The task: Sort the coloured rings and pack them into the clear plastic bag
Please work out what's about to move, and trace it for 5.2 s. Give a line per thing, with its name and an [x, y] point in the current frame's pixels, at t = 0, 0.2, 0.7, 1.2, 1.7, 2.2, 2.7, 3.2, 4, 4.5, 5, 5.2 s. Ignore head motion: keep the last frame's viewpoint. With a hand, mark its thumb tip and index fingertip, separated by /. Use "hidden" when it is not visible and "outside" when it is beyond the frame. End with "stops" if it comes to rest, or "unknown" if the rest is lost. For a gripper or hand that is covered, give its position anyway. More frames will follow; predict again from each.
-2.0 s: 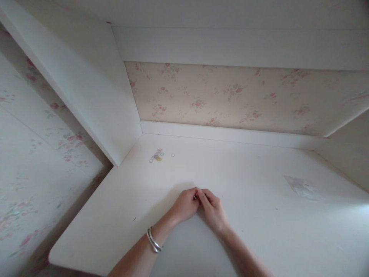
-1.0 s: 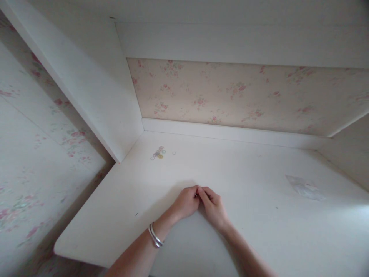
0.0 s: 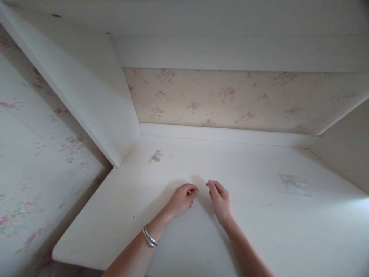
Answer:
bunch of small coloured rings: [156, 156] [156, 156] [180, 164] [207, 174] [206, 173] [214, 179] [207, 173] stops
left hand: [196, 190]/[199, 191] [177, 171]/[179, 168] [170, 154]/[163, 149] [204, 168]/[206, 166] [207, 178]/[206, 171] [214, 176]/[214, 177] [203, 168]/[205, 167] [206, 191]/[208, 185] [201, 191]/[202, 185] [199, 186]/[199, 191] stops
right hand: [210, 182]/[205, 186] [214, 180]/[209, 185] [209, 181]/[202, 186] [211, 181]/[205, 186] [231, 174]/[224, 176] [226, 174]/[219, 178] [226, 176]/[221, 176] [218, 180]/[215, 176] [215, 183]/[212, 181] [210, 184]/[206, 181] [214, 181]/[212, 180] [213, 183]/[209, 179]

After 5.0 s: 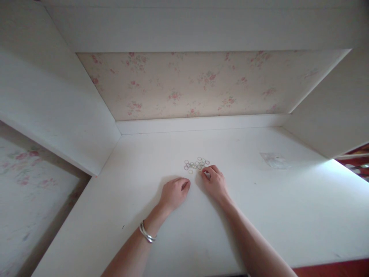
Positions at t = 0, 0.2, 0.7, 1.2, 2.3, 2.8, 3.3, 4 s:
left hand: [189, 183]/[190, 186] [189, 183]/[190, 187] [189, 185]/[190, 188] [189, 185]/[190, 187] [179, 172]/[182, 174] [188, 178]/[189, 178] [191, 174]/[192, 177] [185, 190]/[188, 191]
right hand: [204, 173]/[201, 171] [202, 175]/[198, 171] [202, 174]/[200, 171] [204, 174]/[201, 172] [188, 191]/[186, 193] [207, 174]/[202, 173] stops

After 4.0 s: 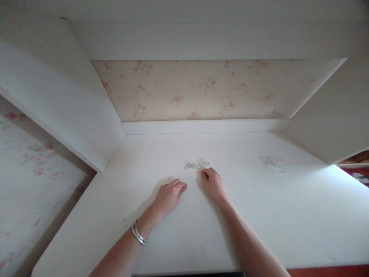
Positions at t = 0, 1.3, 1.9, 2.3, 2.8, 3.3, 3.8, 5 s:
left hand: [184, 188]/[187, 188] [176, 177]/[177, 178] [180, 177]/[181, 178] [203, 180]/[204, 176] [199, 178]/[200, 180] [184, 185]/[186, 187] [184, 188]/[185, 189] [174, 180]/[177, 179]
right hand: [204, 173]/[200, 174] [186, 187]/[183, 189] [206, 169]/[203, 169] [213, 164]/[211, 164] [209, 166]/[206, 167] [196, 172]/[192, 167] [197, 171]/[194, 172] [186, 187]/[183, 189]

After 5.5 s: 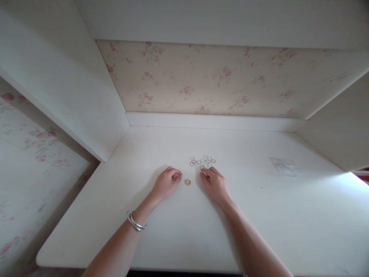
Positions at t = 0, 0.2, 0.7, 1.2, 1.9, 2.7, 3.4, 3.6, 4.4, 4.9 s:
blue ring: [202, 168] [201, 168] [198, 175] [193, 183] stops
left hand: [180, 176]/[182, 176] [180, 176]/[182, 176] [180, 176]/[182, 176] [180, 176]/[183, 176] [180, 176]/[183, 177] [180, 176]/[183, 176] [181, 175]/[183, 175] [189, 171]/[191, 171] [198, 168]/[198, 169] [197, 183]/[197, 185]
right hand: [203, 174]/[200, 171] [203, 174]/[200, 171] [200, 177]/[197, 179] [197, 184]/[194, 187] [207, 173]/[204, 169] [200, 177]/[197, 180] [203, 175]/[200, 177] [210, 168]/[206, 169] [216, 163]/[212, 164] [215, 164]/[210, 165]

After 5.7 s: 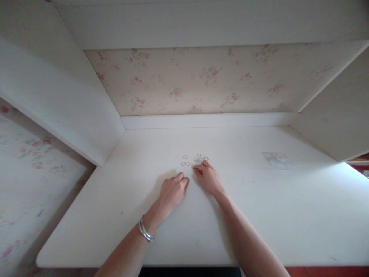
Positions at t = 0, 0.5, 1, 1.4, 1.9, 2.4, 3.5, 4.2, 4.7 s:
blue ring: [193, 167] [186, 178] [186, 179] [186, 180] [186, 180] hidden hidden hidden hidden
pink ring: hidden [205, 159] [205, 159] [205, 159] [205, 159] [206, 159] [193, 181] stops
left hand: [189, 183]/[188, 185] [170, 171]/[173, 171] [170, 172]/[174, 172] stops
right hand: [196, 169]/[193, 170] [190, 179]/[186, 180] [189, 181]/[186, 183] [190, 183]/[187, 184] [190, 184]/[187, 184] [209, 166]/[207, 158] [196, 183]/[192, 184] [202, 179]/[200, 177] [203, 178]/[201, 180]

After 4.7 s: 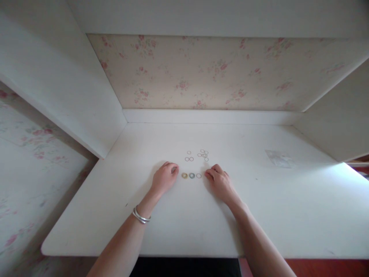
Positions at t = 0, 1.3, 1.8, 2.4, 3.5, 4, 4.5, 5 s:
pink ring: [189, 152] [189, 152] [189, 152] [190, 153] [201, 175] hidden hidden hidden
left hand: [177, 168]/[179, 168] [178, 168]/[179, 168] [190, 158]/[190, 158] [190, 157]/[189, 158] [202, 175]/[202, 179] [177, 164]/[176, 165] [174, 167]/[175, 169] [172, 166]/[173, 167]
right hand: [208, 174]/[205, 175] [201, 178]/[197, 178] [216, 164]/[212, 165] [217, 163]/[212, 164] [216, 163]/[212, 164] [203, 176]/[199, 175] [200, 178]/[196, 177] [201, 157]/[200, 156]

